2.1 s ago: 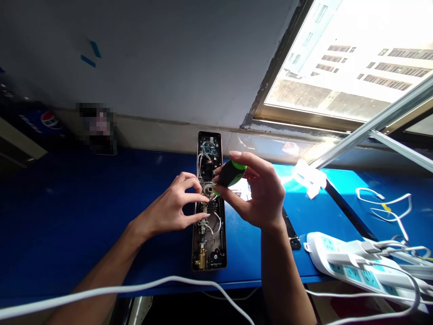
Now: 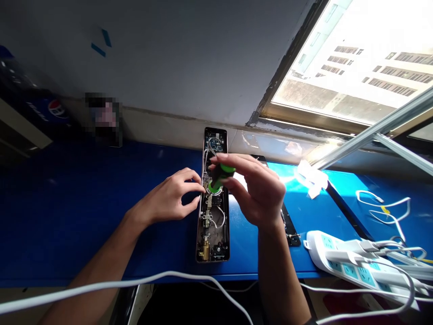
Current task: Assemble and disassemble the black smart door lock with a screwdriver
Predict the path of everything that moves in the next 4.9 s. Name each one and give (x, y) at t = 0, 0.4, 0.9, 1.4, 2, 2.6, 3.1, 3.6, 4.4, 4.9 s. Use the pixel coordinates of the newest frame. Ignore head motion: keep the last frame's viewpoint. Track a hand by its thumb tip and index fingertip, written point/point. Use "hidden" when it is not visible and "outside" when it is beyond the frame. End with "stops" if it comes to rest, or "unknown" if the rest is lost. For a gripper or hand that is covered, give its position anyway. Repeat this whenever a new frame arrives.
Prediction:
green and black screwdriver: (220, 176) (222, 185) (220, 179) (213, 183) (215, 179) (217, 180) (278, 173) (270, 178) (284, 173) (280, 174)
left hand: (200, 197)/(205, 195) (200, 196)/(205, 196) (200, 196)/(206, 196) (199, 195)/(205, 195) (200, 195)/(205, 195) (201, 195)/(205, 195) (221, 196)/(231, 198) (238, 209)/(248, 207) (231, 214)/(237, 206) (230, 210)/(231, 210)
right hand: (226, 181)/(218, 158) (220, 188)/(221, 168) (233, 179)/(215, 155) (213, 188)/(202, 165) (215, 185)/(199, 154) (208, 187)/(200, 164) (260, 180)/(277, 149) (263, 182)/(264, 161) (270, 173)/(293, 145) (259, 182)/(293, 140)

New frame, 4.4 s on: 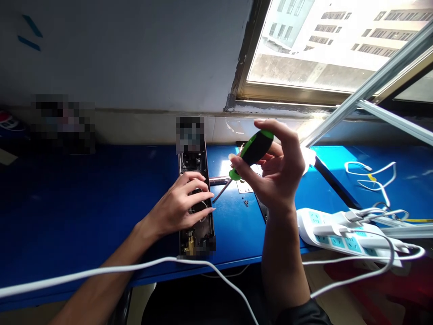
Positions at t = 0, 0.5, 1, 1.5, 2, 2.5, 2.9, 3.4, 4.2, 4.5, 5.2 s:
green and black screwdriver: (248, 156) (242, 158) (232, 162) (228, 156) (212, 165) (216, 172) (214, 170) (209, 169) (213, 167) (222, 163) (255, 168)
left hand: (211, 207)/(216, 198) (210, 202)/(210, 202) (209, 201)/(208, 201) (206, 195)/(205, 195) (205, 197)/(205, 191) (190, 187)/(197, 186) (192, 188)/(201, 187) (189, 184)/(199, 178) (194, 188)/(204, 183) (199, 190)/(209, 185) (224, 205)/(231, 200)
right hand: (234, 159)/(252, 123) (224, 170)/(247, 118) (219, 173)/(231, 128) (215, 173)/(234, 122) (208, 176)/(202, 142) (211, 177)/(207, 154) (218, 173)/(211, 146) (217, 169)/(201, 141) (209, 170)/(203, 146) (217, 172)/(217, 135) (248, 173)/(246, 151)

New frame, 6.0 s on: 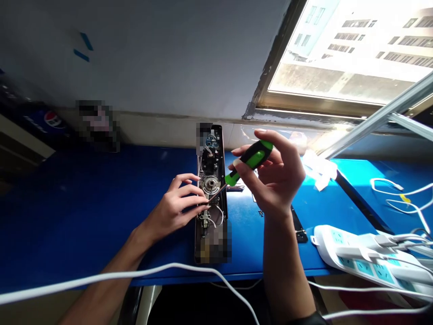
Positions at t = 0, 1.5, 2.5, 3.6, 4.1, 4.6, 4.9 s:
green and black screwdriver: (248, 161) (196, 168) (211, 170) (196, 179) (201, 188) (196, 187) (274, 153)
left hand: (206, 206)/(209, 204) (203, 202)/(205, 192) (198, 195)/(206, 189) (199, 197)/(206, 190) (199, 196)/(205, 191) (198, 196)/(204, 192) (199, 184)/(208, 175)
right hand: (238, 166)/(256, 135) (220, 171)/(203, 138) (225, 168)/(206, 138) (229, 170)/(210, 139) (212, 181)/(207, 154) (203, 186)/(189, 163) (257, 163)/(291, 133)

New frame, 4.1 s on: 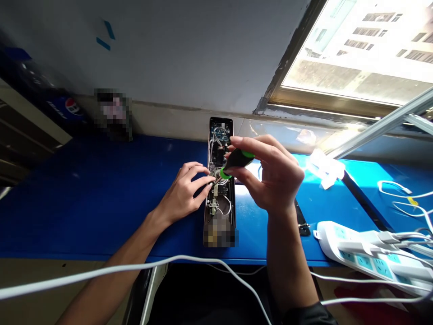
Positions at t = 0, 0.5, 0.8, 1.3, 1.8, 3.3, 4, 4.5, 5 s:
green and black screwdriver: (235, 162) (228, 162) (291, 143) (247, 168) (241, 192) stops
brass mechanism cover plate: hidden hidden (274, 177) hidden hidden (262, 188) (255, 184) (259, 175) (218, 183)
left hand: (210, 185)/(215, 180) (209, 185)/(214, 181) (211, 174)/(219, 166) (235, 156)/(239, 156) (230, 157)/(233, 157) (243, 168)/(247, 168) (239, 161)/(244, 163) (236, 154)/(240, 155) (225, 147)/(228, 149)
right hand: (231, 166)/(230, 139) (221, 171)/(215, 146) (272, 153)/(310, 123) (250, 175)/(250, 174) (236, 183)/(241, 186) (262, 182)/(259, 178) (254, 180)/(251, 177) (260, 170)/(256, 163) (219, 176)/(218, 169)

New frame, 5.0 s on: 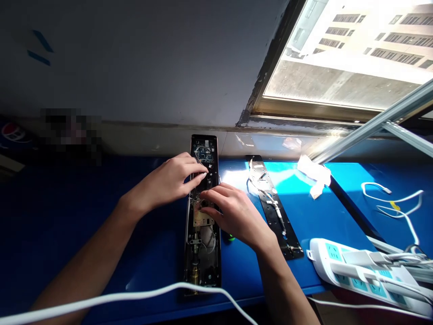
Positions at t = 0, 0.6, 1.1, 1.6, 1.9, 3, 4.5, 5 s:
white wrapped connector cable: (265, 194) (265, 194) (258, 183) (267, 186) (250, 180) (242, 174) (234, 171) (227, 184)
left hand: (205, 177)/(210, 175) (211, 178)/(217, 177) (242, 191)/(245, 191) (223, 162)/(231, 149) (212, 151)/(220, 147) (210, 145)/(215, 143) (202, 154)/(206, 151) (206, 169)/(206, 156)
right hand: (202, 208)/(201, 200) (210, 205)/(207, 198) (255, 191)/(250, 186) (248, 175)/(243, 172) (235, 157)/(231, 152) (211, 152)/(206, 153) (218, 157)/(211, 154) (219, 159)/(209, 161)

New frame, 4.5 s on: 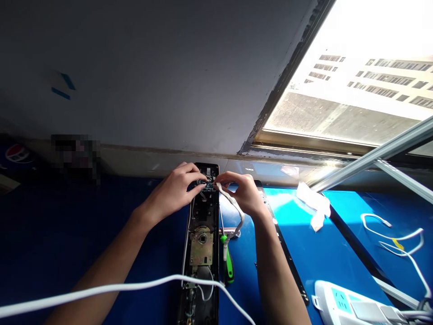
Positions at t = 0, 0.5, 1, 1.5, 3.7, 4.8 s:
white wrapped connector cable: (237, 209) (230, 221) (229, 219) (226, 222) (266, 241) (216, 172)
black lock back plate: (282, 244) (282, 244) (282, 244) (282, 244) (276, 230) (263, 201)
left hand: (205, 184)/(209, 181) (208, 199)/(208, 184) (210, 198)/(208, 182) (210, 201)/(210, 181) (262, 219)/(250, 220) (184, 166)/(193, 160)
right hand: (220, 187)/(214, 185) (221, 190)/(211, 191) (222, 192)/(216, 191) (223, 194)/(216, 194) (264, 203)/(262, 198) (249, 177)/(245, 177)

